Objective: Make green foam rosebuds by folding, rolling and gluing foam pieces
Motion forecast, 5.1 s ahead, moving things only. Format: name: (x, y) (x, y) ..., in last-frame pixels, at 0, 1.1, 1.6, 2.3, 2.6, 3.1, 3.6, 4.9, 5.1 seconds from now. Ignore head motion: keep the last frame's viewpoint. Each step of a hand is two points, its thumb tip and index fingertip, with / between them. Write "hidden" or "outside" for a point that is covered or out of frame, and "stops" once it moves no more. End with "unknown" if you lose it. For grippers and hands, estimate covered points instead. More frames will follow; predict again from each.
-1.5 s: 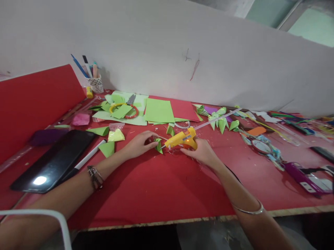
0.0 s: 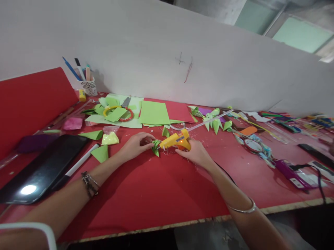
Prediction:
yellow hot glue gun: (177, 140) (177, 143) (177, 143) (177, 143) (177, 142) (177, 141) (179, 138) (181, 135) (190, 130)
right hand: (177, 149)/(181, 146) (180, 152)/(183, 151) (182, 152)/(184, 151) (183, 151)/(185, 151) (183, 151)/(184, 150) (184, 149)/(184, 148) (184, 146)/(185, 144) (182, 144)/(187, 142) (187, 139)/(193, 136)

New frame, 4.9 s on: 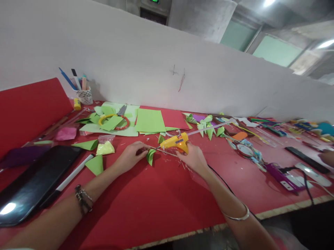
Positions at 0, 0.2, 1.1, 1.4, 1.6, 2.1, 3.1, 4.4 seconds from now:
yellow hot glue gun: (177, 142) (186, 138) (208, 138) stops
larger folded green foam petal cluster: (151, 156) (150, 155) (143, 150) (142, 151) (138, 148) (140, 158) (144, 158) (145, 155)
smaller folded green foam petal cluster: (161, 139) (161, 139) (161, 139) (161, 139) (161, 139) (161, 140) (157, 154) (158, 155)
left hand: (148, 151)/(151, 151) (147, 150)/(149, 148) (140, 144)/(138, 139) (140, 144)/(139, 140) (137, 144)/(137, 141) (141, 152)/(140, 150) (142, 154)/(140, 158) (145, 160)/(142, 153)
right hand: (178, 151)/(183, 149) (183, 146)/(189, 143) (210, 154)/(215, 148) (199, 160)/(198, 155) (173, 146)/(171, 141) (163, 143)/(157, 138) (158, 155)/(156, 156) (159, 163)/(158, 154)

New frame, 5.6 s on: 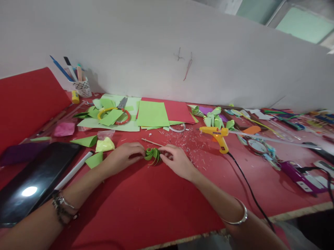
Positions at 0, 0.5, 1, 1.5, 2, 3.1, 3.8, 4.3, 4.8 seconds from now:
left hand: (143, 156)/(145, 160) (143, 156)/(146, 159) (144, 158)/(147, 153) (148, 160)/(147, 158) (149, 159)/(147, 158) (148, 159)/(148, 158) (148, 162)/(149, 160) stops
right hand: (161, 155)/(156, 152) (160, 154)/(155, 154) (161, 155)/(158, 157) (161, 157)/(160, 159) (160, 158)/(160, 160) (160, 159)/(160, 162) (161, 159)/(162, 163) (161, 161)/(160, 161) (161, 160)/(162, 165)

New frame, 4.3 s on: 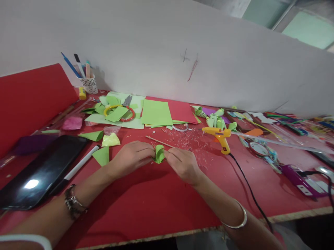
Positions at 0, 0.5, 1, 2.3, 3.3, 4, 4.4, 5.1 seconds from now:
left hand: (154, 158)/(154, 157) (154, 157)/(154, 157) (152, 156)/(153, 157) (150, 153)/(152, 150) (155, 161)/(158, 149) (153, 163)/(158, 148) (155, 169)/(160, 151) (151, 160)/(157, 157)
right hand: (166, 157)/(163, 157) (165, 157)/(166, 161) (163, 158)/(163, 161) (161, 161)/(162, 147) (158, 171)/(156, 152) (158, 170)/(159, 156) (159, 172)/(158, 151) (162, 165)/(158, 154)

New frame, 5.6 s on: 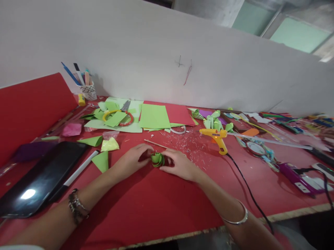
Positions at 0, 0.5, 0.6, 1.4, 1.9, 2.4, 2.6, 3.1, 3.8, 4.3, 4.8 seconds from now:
left hand: (151, 158)/(153, 155) (154, 163)/(156, 154) (154, 162)/(156, 153) (156, 162)/(153, 161) (157, 165)/(156, 163) (155, 162)/(155, 163) (154, 161)/(154, 161) (150, 161)/(154, 163) (152, 161)/(154, 161) (151, 157)/(149, 158) (153, 160)/(151, 159)
right hand: (160, 169)/(159, 161) (156, 170)/(163, 163) (155, 170)/(163, 163) (156, 165)/(164, 160) (154, 166)/(164, 161) (155, 165)/(164, 160) (154, 169)/(164, 161) (158, 173)/(156, 149) (155, 172)/(157, 154) (160, 165)/(161, 155) (159, 165)/(161, 156)

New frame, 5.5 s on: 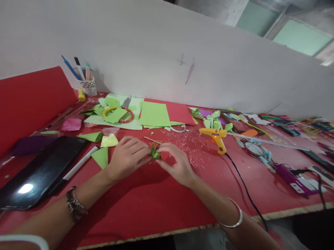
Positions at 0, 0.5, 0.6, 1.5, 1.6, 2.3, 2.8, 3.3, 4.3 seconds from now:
larger folded green foam petal cluster: (154, 152) (154, 153) (154, 154) (154, 164) (155, 164) (161, 163) (155, 165) (150, 165) (154, 160)
smaller folded green foam petal cluster: (158, 154) (157, 155) (157, 156) (158, 165) (159, 165) (164, 164) (157, 165) (153, 166) (157, 161)
left hand: (151, 153)/(147, 154) (152, 155)/(147, 155) (153, 155)/(147, 154) (152, 173)/(149, 161) (154, 173)/(150, 163) (155, 171)/(156, 159) (150, 167)/(156, 156) (148, 177)/(157, 153) (151, 164)/(154, 155)
right hand: (158, 160)/(156, 154) (157, 162)/(156, 155) (156, 163)/(156, 156) (153, 177)/(151, 155) (152, 176)/(151, 158) (158, 170)/(155, 161) (154, 174)/(151, 157) (151, 178)/(151, 158) (151, 171)/(151, 155)

